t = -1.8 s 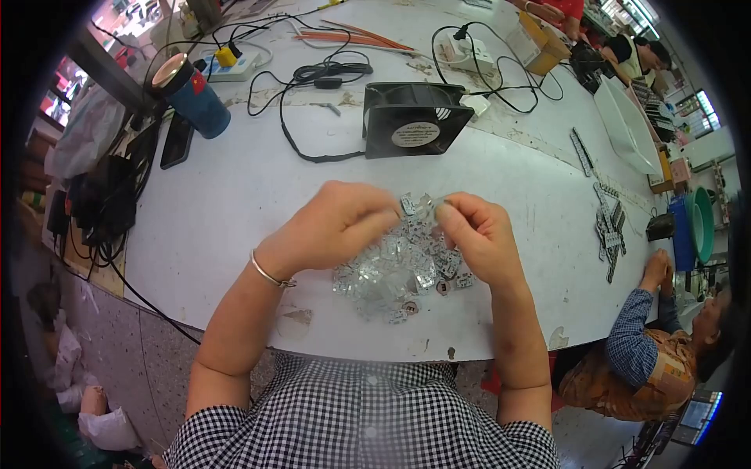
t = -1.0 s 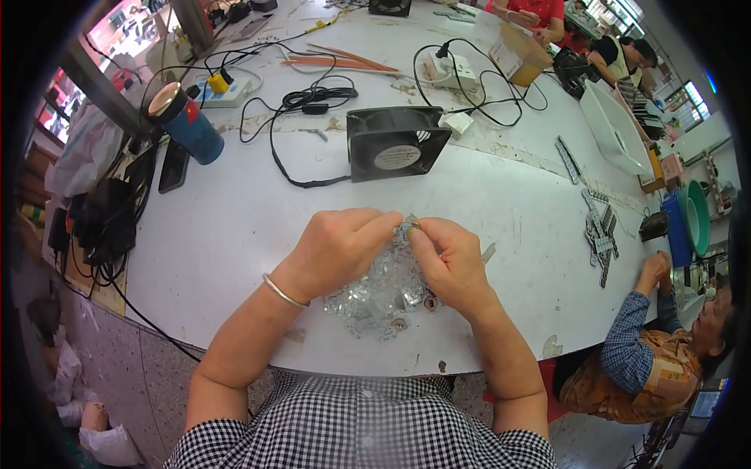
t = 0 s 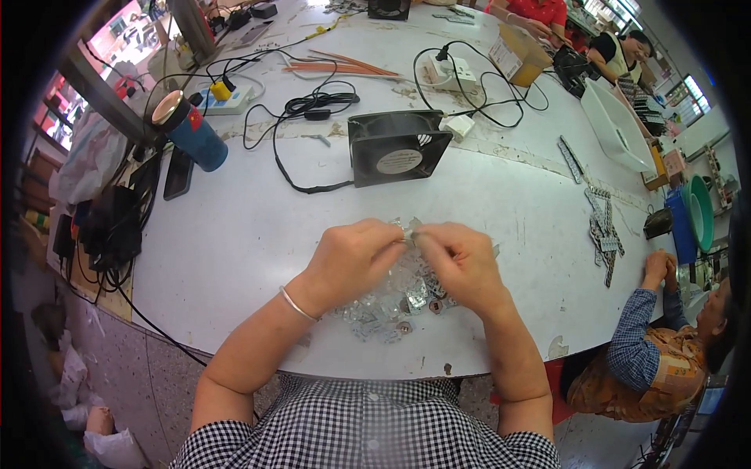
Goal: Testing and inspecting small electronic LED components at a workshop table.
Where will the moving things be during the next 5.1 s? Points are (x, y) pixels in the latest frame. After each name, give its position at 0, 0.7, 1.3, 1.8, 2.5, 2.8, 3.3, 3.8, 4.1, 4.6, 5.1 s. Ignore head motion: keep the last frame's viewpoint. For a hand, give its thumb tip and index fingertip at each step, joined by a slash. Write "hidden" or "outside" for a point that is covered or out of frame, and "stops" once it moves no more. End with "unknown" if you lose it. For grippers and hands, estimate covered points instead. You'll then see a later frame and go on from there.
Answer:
silver coin battery: (415, 234) (414, 248) (412, 260) (420, 234) (421, 231) (428, 223) (442, 215) (400, 252) (398, 264) (415, 247) (425, 230)
small LED circuit board: hidden hidden (403, 266) (408, 239) (409, 237) (418, 232) hidden hidden hidden hidden hidden
left hand: (395, 251)/(396, 233) (392, 270)/(425, 216) (384, 283)/(387, 274) (389, 246)/(401, 225) (390, 242)/(401, 227) (398, 246)/(404, 230) (394, 257)/(404, 239) (393, 269)/(424, 203) (396, 278)/(434, 219) (388, 271)/(387, 260) (383, 236)/(396, 217)
right hand: (421, 244)/(418, 238) (406, 261)/(400, 256) (414, 266)/(410, 262) (420, 241)/(415, 243) (419, 242)/(413, 238) (426, 230)/(419, 236) (443, 224)/(436, 220) (407, 260)/(402, 255) (402, 273)/(398, 263) (415, 257)/(410, 255) (423, 239)/(416, 241)

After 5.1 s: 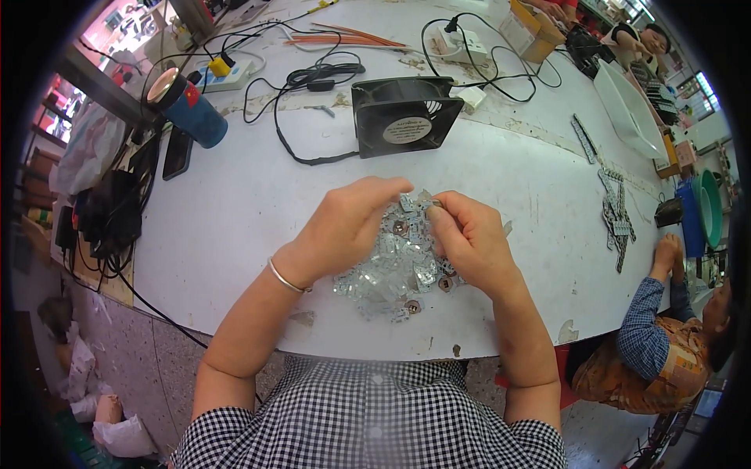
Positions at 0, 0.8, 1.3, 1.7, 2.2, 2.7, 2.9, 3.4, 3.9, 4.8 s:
silver coin battery: (434, 203) (430, 206) (433, 196) (438, 195) (425, 222) (415, 221) (415, 224) (426, 214) (430, 212) (429, 207)
small LED circuit board: (415, 223) (418, 213) (422, 208) (424, 207) (419, 222) hidden hidden hidden hidden hidden
left hand: (389, 208)/(403, 189) (396, 219)/(410, 199) (401, 206)/(406, 193) (404, 216)/(410, 205) (406, 230)/(407, 219) (397, 244)/(436, 171) (393, 248)/(433, 172) (396, 235)/(420, 189) (398, 248)/(401, 254) unknown
right hand: (432, 212)/(424, 214) (426, 214)/(420, 217) (429, 204)/(427, 206) (431, 202)/(422, 210) (429, 225)/(426, 226) (422, 229)/(416, 223) (420, 234)/(416, 232) (424, 228)/(423, 228) (424, 229)/(418, 239) (427, 218)/(421, 215)

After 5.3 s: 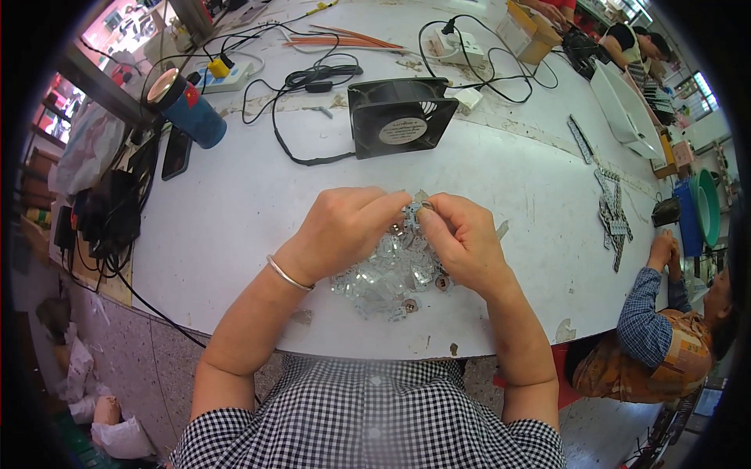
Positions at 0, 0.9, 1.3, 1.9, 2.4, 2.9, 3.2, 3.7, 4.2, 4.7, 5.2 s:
silver coin battery: (426, 205) (401, 159) (407, 162) (445, 199) (413, 211) (418, 210) (421, 204) (425, 194) (421, 195) (417, 187) (404, 165)
small LED circuit board: (413, 213) (391, 167) (394, 169) hidden hidden hidden hidden hidden hidden hidden hidden
small LED circuit board: hidden hidden hidden hidden hidden (407, 215) (426, 235) (413, 203) (411, 204) (404, 196) (391, 175)
left hand: (392, 220)/(404, 201) (369, 174)/(373, 158) (372, 179)/(377, 170) (387, 225)/(404, 199) (381, 235)/(424, 167) (393, 229)/(413, 196) (393, 250)/(389, 258) (392, 212)/(405, 190) (388, 216)/(400, 197) (383, 205)/(393, 187) (373, 184)/(376, 170)
right hand: (424, 216)/(418, 214) (397, 167)/(399, 166) (401, 169)/(403, 175) (442, 207)/(437, 205) (417, 218)/(412, 217) (416, 222)/(418, 227) (425, 226)/(418, 238) (422, 203)/(422, 212) (421, 205)/(424, 213) (417, 195)/(418, 201) (403, 173)/(407, 177)

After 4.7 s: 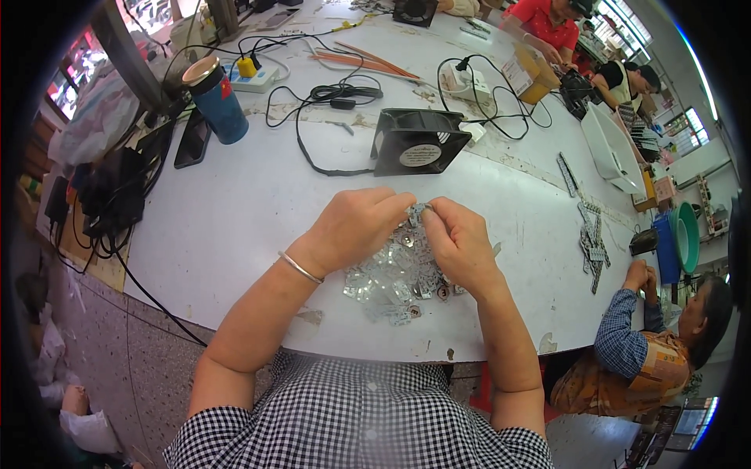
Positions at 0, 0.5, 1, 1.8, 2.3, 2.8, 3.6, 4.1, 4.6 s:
silver coin battery: (428, 206) (419, 186) (433, 223) (421, 227) (410, 238) (428, 226) (434, 216) (432, 212) (437, 207)
small LED circuit board: (417, 213) (408, 194) (425, 224) hidden hidden hidden hidden hidden hidden
small LED circuit board: hidden hidden hidden (413, 223) (409, 232) (420, 229) (423, 224) (421, 220) (427, 217)
left hand: (397, 220)/(409, 204) (392, 200)/(397, 188) (409, 225)/(411, 215) (392, 238)/(424, 216) (395, 250)/(428, 221) (413, 246)/(435, 219) (404, 231)/(417, 213) (405, 222)/(414, 208) (408, 226)/(409, 218)
right hand: (428, 214)/(427, 220) (418, 193)/(420, 197) (433, 230)/(429, 235) (426, 236)/(420, 229) (419, 244)/(415, 242) (428, 234)/(423, 240) (432, 223)/(428, 231) (432, 217)/(430, 223) (431, 215)/(428, 227)

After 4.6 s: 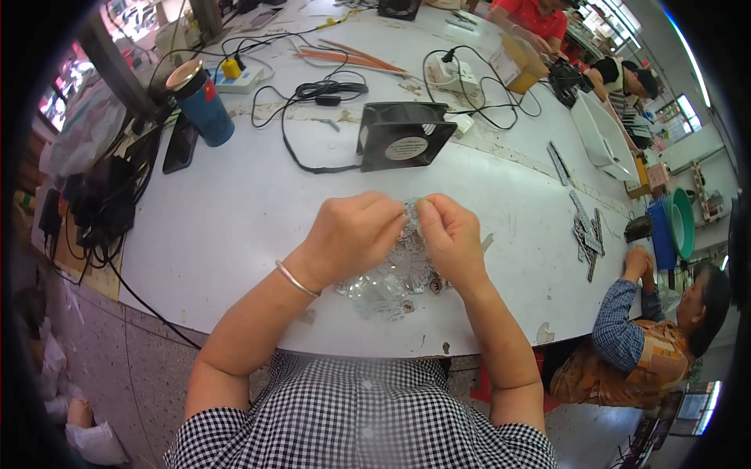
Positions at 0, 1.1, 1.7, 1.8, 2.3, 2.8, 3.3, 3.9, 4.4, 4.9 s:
silver coin battery: (421, 200) hidden hidden hidden (419, 268) (437, 277) (433, 255) (428, 225) (416, 237) (414, 229)
strip of LED circuit boards: (557, 164) (533, 171) (501, 219) (498, 218) (411, 243) (418, 231) (430, 252) hidden hidden hidden
left hand: (393, 220)/(394, 212) (387, 238)/(387, 233) (399, 244)/(402, 236) (400, 243)/(404, 233) (404, 243)/(416, 222) (402, 230)/(408, 207) (393, 240)/(410, 229) (396, 242)/(401, 234) (397, 251)/(401, 238) (388, 253)/(387, 252)
right hand: (415, 208)/(413, 220) (530, 194)/(531, 197) (503, 235)/(502, 239) (500, 236)/(498, 241) (422, 274)/(411, 271) (436, 282)/(430, 278) (418, 269)/(412, 261) (432, 233)/(421, 229) (418, 243)/(413, 242) (415, 238)/(408, 244)

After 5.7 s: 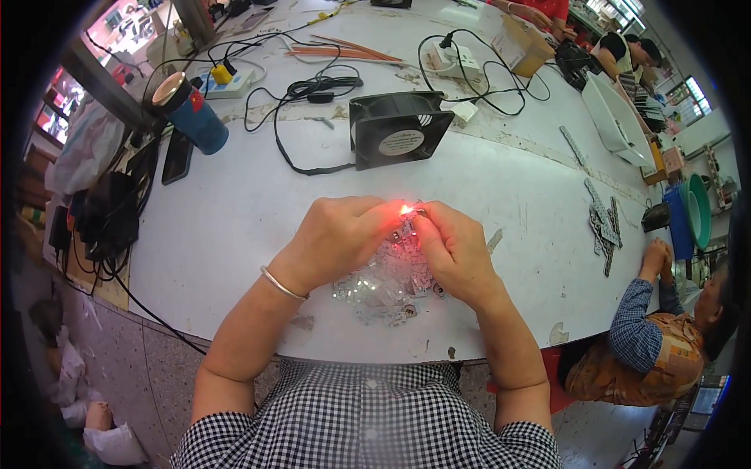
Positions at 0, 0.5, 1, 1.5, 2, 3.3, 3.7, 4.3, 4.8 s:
silver coin battery: (420, 212) (420, 204) (422, 210) (409, 227) (398, 241) (425, 215) stops
left hand: (389, 227)/(400, 207) (390, 218)/(397, 202) (393, 227)/(396, 211) (396, 252)/(416, 195) (400, 260)/(425, 199) (393, 230)/(401, 209) (390, 229)/(398, 213) (393, 222)/(397, 210) (398, 232)/(399, 220)
right hand: (419, 221)/(418, 225) (418, 216)/(414, 218) (421, 217)/(413, 222) (415, 236)/(408, 230) (403, 252)/(403, 250) (424, 222)/(420, 227) stops

